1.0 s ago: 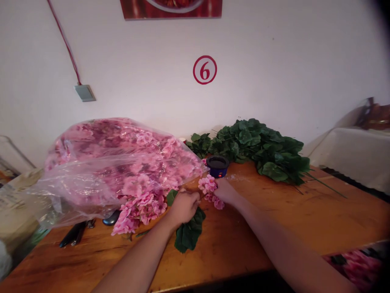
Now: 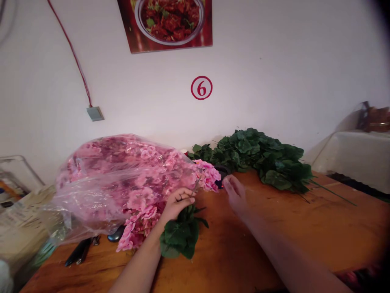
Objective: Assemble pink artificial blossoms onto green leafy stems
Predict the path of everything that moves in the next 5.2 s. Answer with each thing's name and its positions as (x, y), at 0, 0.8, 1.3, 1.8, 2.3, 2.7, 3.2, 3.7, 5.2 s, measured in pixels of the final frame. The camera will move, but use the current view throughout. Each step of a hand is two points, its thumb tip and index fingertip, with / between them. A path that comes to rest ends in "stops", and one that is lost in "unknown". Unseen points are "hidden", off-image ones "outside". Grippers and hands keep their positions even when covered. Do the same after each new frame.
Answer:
green leafy stem with pink blossoms: (186, 220) (184, 200) (199, 180) (194, 187) (193, 192) (192, 194) (191, 192) (189, 204) (202, 236)
left hand: (195, 199)/(194, 197) (182, 190)/(181, 180) (176, 187)/(175, 185) (183, 187)/(181, 180) (183, 192)/(184, 188) (188, 191)/(185, 193) (186, 191)/(187, 197) (184, 191)/(185, 201) (206, 218)/(206, 214)
right hand: (225, 180)/(225, 188) (189, 226)/(191, 234) (201, 196)/(209, 208) (199, 201)/(198, 209) (198, 203)/(200, 211) (196, 208)/(203, 219) (193, 210)/(191, 219) (230, 174)/(221, 183) (179, 200)/(179, 208)

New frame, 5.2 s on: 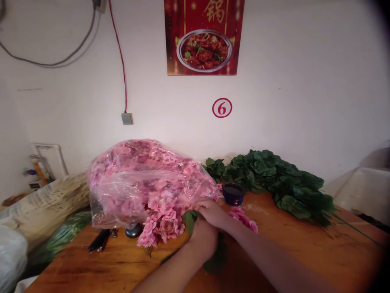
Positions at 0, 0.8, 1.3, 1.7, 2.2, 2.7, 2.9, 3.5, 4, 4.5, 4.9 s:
green leafy stem with pink blossoms: (216, 248) (215, 229) (216, 229) (217, 234) (217, 237) (216, 238) (217, 238) (217, 240) (217, 238) (216, 240) (215, 235)
small pink blossom cluster: hidden (218, 203) (212, 200) (215, 206) (214, 211) (213, 212) (211, 211) (213, 216) (213, 213) (213, 216) (235, 191)
left hand: (221, 230)/(221, 226) (212, 203)/(215, 209) (218, 209)/(217, 208) (216, 210)/(219, 204) (221, 217)/(223, 213) (219, 214)/(222, 210) (220, 216)/(223, 214) (222, 215)/(226, 211) (220, 217)/(225, 213) (221, 221)/(224, 221) (223, 219)/(218, 224)
right hand: (197, 206)/(197, 215) (227, 208)/(220, 213) (224, 201)/(219, 193) (223, 225)/(218, 190) (227, 217)/(219, 208) (219, 223)/(212, 205) (216, 214)/(212, 211) (216, 219)/(208, 206) (218, 218)/(211, 219) (220, 220)/(217, 228) (239, 192)/(235, 193)

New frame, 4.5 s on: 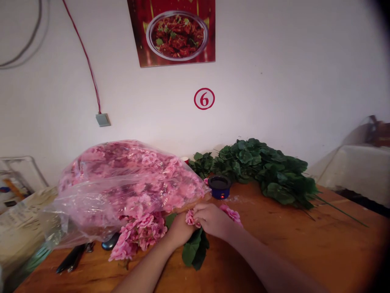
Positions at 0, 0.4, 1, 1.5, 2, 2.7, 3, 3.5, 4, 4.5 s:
green leafy stem with pink blossoms: (196, 243) (196, 237) (197, 238) (197, 239) (196, 239) (196, 236) (194, 235) stops
small pink blossom cluster: (192, 217) (216, 188) (227, 179) (225, 180) (226, 179) (227, 179) (209, 190) (207, 195) stops
left hand: (201, 221)/(205, 220) (204, 220)/(200, 224) (203, 221)/(201, 228) (203, 223)/(202, 229) (203, 222)/(201, 229) (202, 222)/(199, 225) (199, 218)/(196, 221) (199, 216)/(195, 218) stops
right hand: (199, 221)/(196, 231) (219, 188)/(215, 190) (231, 179)/(227, 180) (230, 182)/(225, 182) (230, 180)/(226, 181) (229, 179)/(227, 180) (211, 190)/(211, 190) (208, 195)/(207, 198) (208, 195)/(208, 200) (206, 198)/(207, 200)

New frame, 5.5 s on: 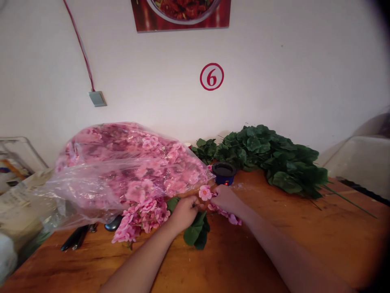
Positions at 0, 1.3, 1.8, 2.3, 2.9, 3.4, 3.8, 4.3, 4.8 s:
pink blossom sprig: hidden hidden (153, 215) (174, 199) (204, 173) (194, 184) (194, 190) (193, 188) (196, 189)
right hand: (210, 202)/(212, 206) (215, 197)/(213, 193) (154, 231)/(149, 216) (183, 192)/(175, 194) (222, 171)/(216, 167) (205, 190)/(198, 193) (204, 194)/(200, 198) (196, 197)/(194, 175) (199, 187)/(197, 194)

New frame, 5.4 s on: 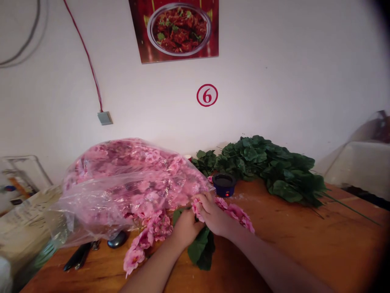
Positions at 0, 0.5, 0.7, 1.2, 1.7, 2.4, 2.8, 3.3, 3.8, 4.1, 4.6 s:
pink blossom sprig: (197, 208) (199, 209) (198, 209) (200, 209) (235, 177) (233, 178) (232, 178) (235, 178) (229, 182) (224, 185) (216, 201)
left hand: (204, 221)/(208, 216) (201, 214)/(207, 215) (201, 214)/(207, 214) (204, 215)/(205, 207) (204, 215)/(203, 216) (205, 216)/(203, 224) (204, 217)/(203, 225) (204, 219)/(204, 224) (202, 214)/(202, 220) (201, 213)/(200, 219) (198, 218)/(199, 219)
right hand: (199, 203)/(192, 199) (198, 208)/(192, 202) (199, 208)/(193, 203) (204, 205)/(198, 209) (236, 176)/(233, 175) (236, 179)/(231, 176) (235, 178)/(229, 177) (237, 178)/(234, 176) unknown

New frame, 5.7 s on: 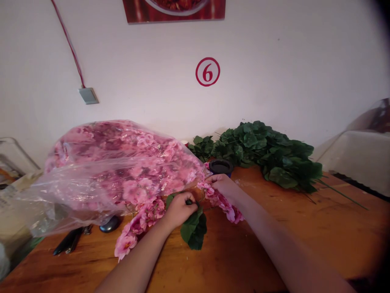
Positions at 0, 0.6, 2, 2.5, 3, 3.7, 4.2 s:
green leafy stem with pink blossoms: (195, 222) (194, 221) (194, 221) (195, 221) (195, 222) (200, 221) (199, 242)
left hand: (194, 206)/(195, 207) (193, 206)/(194, 206) (198, 204)/(194, 206) (198, 205)/(194, 207) (198, 206)/(194, 207) (198, 208)/(201, 208) (199, 197)/(199, 197)
right hand: (209, 188)/(207, 187) (206, 198)/(203, 188) (199, 195)/(198, 185) (201, 198)/(199, 190) (201, 198)/(200, 192) (208, 202)/(203, 196) (160, 233)/(156, 221)

